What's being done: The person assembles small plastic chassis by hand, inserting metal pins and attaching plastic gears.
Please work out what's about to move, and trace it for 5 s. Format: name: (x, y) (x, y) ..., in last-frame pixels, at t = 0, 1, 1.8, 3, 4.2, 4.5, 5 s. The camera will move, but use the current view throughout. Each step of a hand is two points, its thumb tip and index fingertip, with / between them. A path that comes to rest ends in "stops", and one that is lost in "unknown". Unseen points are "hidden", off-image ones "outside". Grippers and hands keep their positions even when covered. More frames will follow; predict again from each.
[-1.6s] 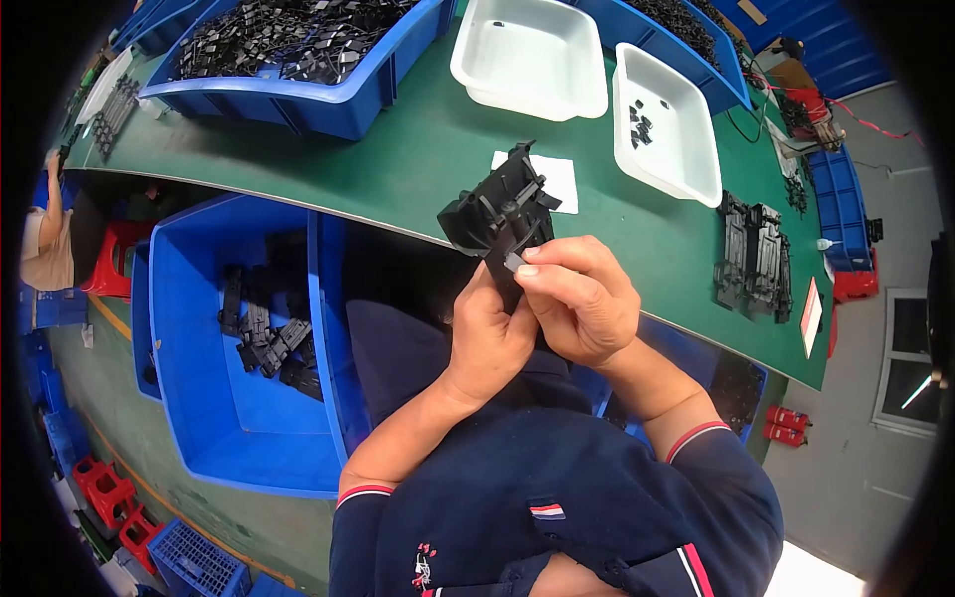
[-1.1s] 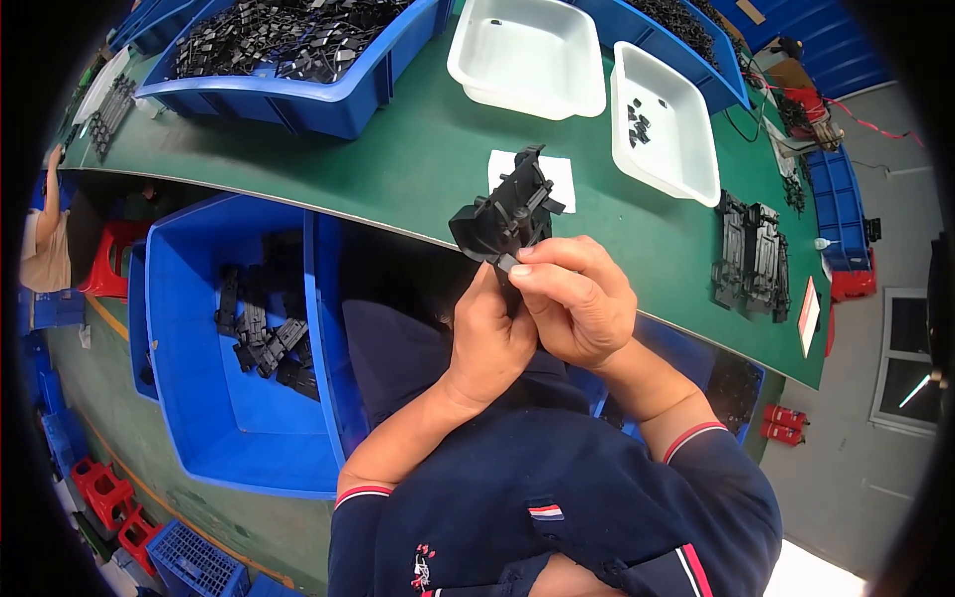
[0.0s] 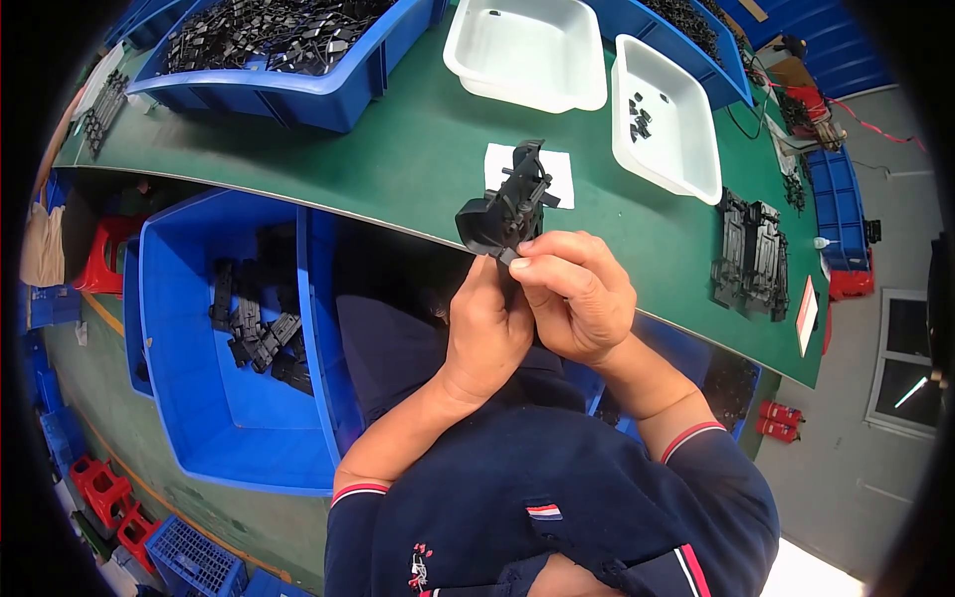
black plastic toy car chassis: (507, 224) (513, 225) (517, 232) (497, 237) (504, 240) (489, 250) (443, 275)
small black plastic tab: (509, 257) (512, 259) (519, 270) hidden (510, 277) hidden hidden
left hand: (532, 275)/(524, 261) (542, 288)/(531, 266) (532, 287)/(532, 263) (522, 295)/(524, 261) (516, 296)/(523, 265) (520, 300)/(521, 277) (481, 319)/(485, 291)
right hand: (517, 271)/(525, 264) (523, 265)/(526, 260) (527, 270)/(536, 266) (520, 267)/(524, 248) (520, 282)/(527, 268) (518, 286)/(539, 265) (489, 309)/(502, 286)

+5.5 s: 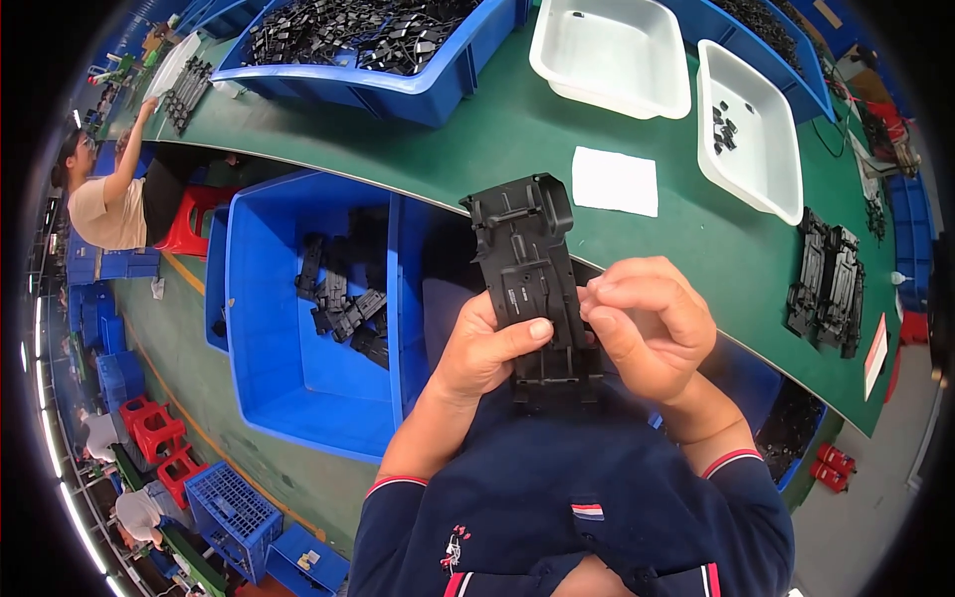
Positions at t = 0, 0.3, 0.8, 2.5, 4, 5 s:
black plastic toy car chassis: (533, 287) (527, 279) (787, 278) hidden (846, 292) (846, 292)
black plastic toy car chassis: hidden hidden hidden (397, 338) (424, 298) (427, 284)
left hand: (546, 327)/(569, 290) (578, 309)/(585, 272) (714, 326)/(724, 261) (389, 320)/(395, 328) (401, 264)/(450, 227) (444, 312)/(452, 300)
right hand: (591, 311)/(604, 291) (621, 289)/(635, 252) (821, 323)/(819, 311) (731, 242)/(741, 278) (498, 324)/(488, 319) (705, 205)/(699, 193)

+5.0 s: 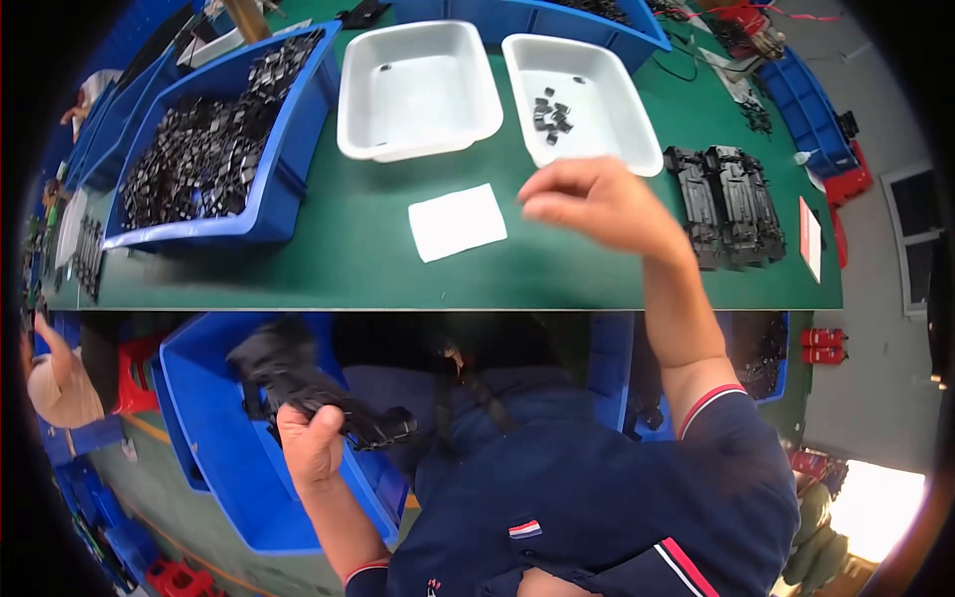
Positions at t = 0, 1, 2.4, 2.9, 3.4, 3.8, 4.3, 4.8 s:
black plastic toy car chassis: (318, 391) (429, 289) (434, 278) (398, 280) (378, 288) (370, 291) (371, 290) (389, 284)
small black plastic tab: hidden (603, 91) (499, 197) (517, 291) (507, 295) (501, 295) (498, 296) hidden
left hand: (339, 411)/(345, 396) (412, 288)/(419, 252) (424, 277)/(432, 250) (394, 288)/(399, 258) (394, 308)/(387, 270) (399, 316)/(386, 275) (410, 325)/(392, 281) (398, 303)/(385, 263)
right hand: (535, 211)/(529, 201) (603, 91)/(603, 86) (507, 202)/(503, 193) (523, 297)/(526, 295) (514, 307)/(514, 303) (511, 306)/(506, 302) (513, 307)/(503, 301) (538, 272)/(524, 261)

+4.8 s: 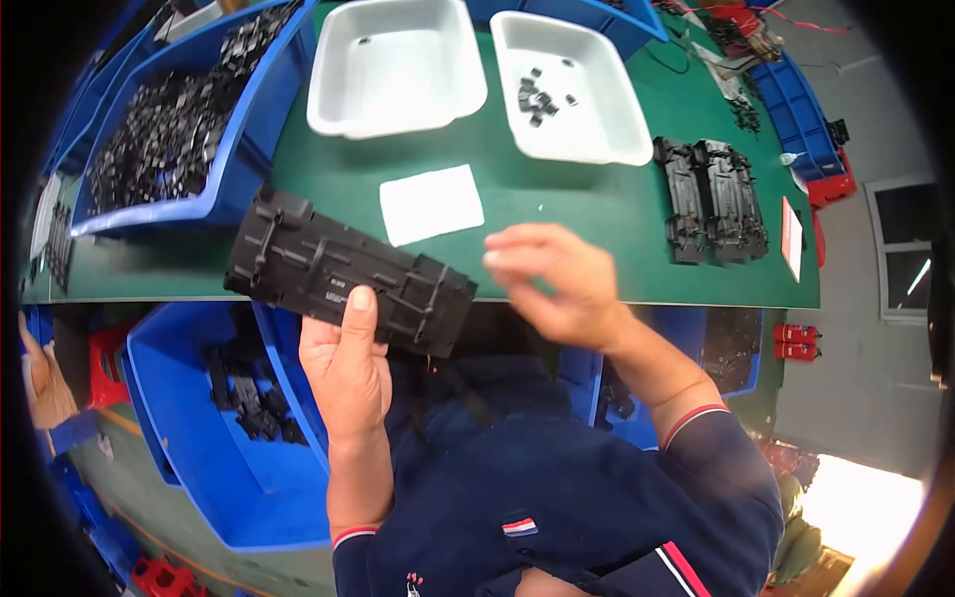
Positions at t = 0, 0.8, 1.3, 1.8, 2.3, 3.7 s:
black plastic toy car chassis: (352, 275) (380, 264) (392, 261) (393, 262) (367, 259) (359, 258)
small black plastic tab: hidden (558, 97) (468, 182) (467, 177) (496, 304) (465, 331)
left hand: (362, 296)/(348, 250) (375, 265)/(376, 240) (393, 260)/(397, 235) (393, 256)/(399, 238) (372, 261)/(378, 234) (398, 273)/(399, 257)
right hand: (515, 261)/(501, 250) (563, 107)/(562, 107) (472, 182)/(471, 177) (476, 180)/(475, 172) (503, 308)/(501, 310) (479, 334)/(473, 336)

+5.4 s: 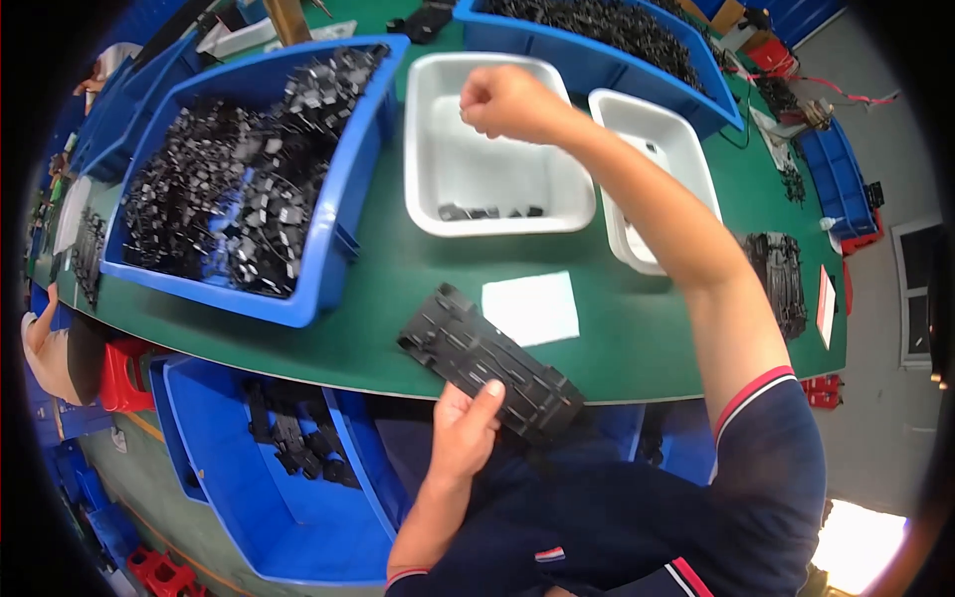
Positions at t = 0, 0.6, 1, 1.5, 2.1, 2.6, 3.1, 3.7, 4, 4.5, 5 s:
black plastic toy car chassis: (489, 364) (498, 365) (503, 365) (502, 365) hidden hidden (520, 397) (516, 403) stops
small black plastic tab: hidden (592, 311) (578, 304) (570, 299) (563, 285) (583, 288) (579, 384) (559, 391) stops
left hand: (498, 384)/(495, 349) (497, 372)/(499, 344) stops
right hand: (469, 117)/(469, 115) (604, 314)/(594, 303) (587, 305)/(579, 296) (582, 298)/(573, 292) (570, 281)/(565, 278) (598, 293)/(591, 282) (582, 389)/(587, 396) (567, 397)/(569, 404) stops

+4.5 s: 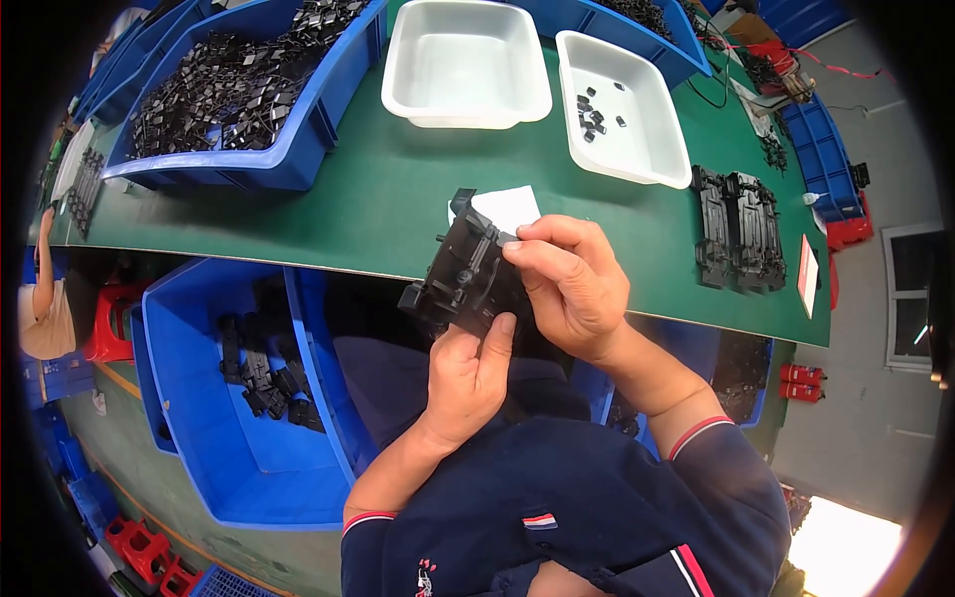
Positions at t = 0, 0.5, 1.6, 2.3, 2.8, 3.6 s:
black plastic toy car chassis: (470, 276) (472, 277) (472, 279) (425, 270) (422, 275) (442, 274)
wide white plastic tray: (466, 63) (466, 63) (466, 63) (464, 58) (461, 47) (475, 83)
left hand: (509, 319)/(511, 304) (509, 323)/(511, 305) (512, 327)/(514, 322) (435, 291)/(441, 266) (432, 289)/(435, 270) (448, 296)/(456, 271)
right hand: (519, 255)/(514, 247) (523, 254)/(515, 245) (519, 255)/(510, 247) (500, 124)/(501, 100) (508, 73)/(503, 62) (510, 90)/(504, 92)

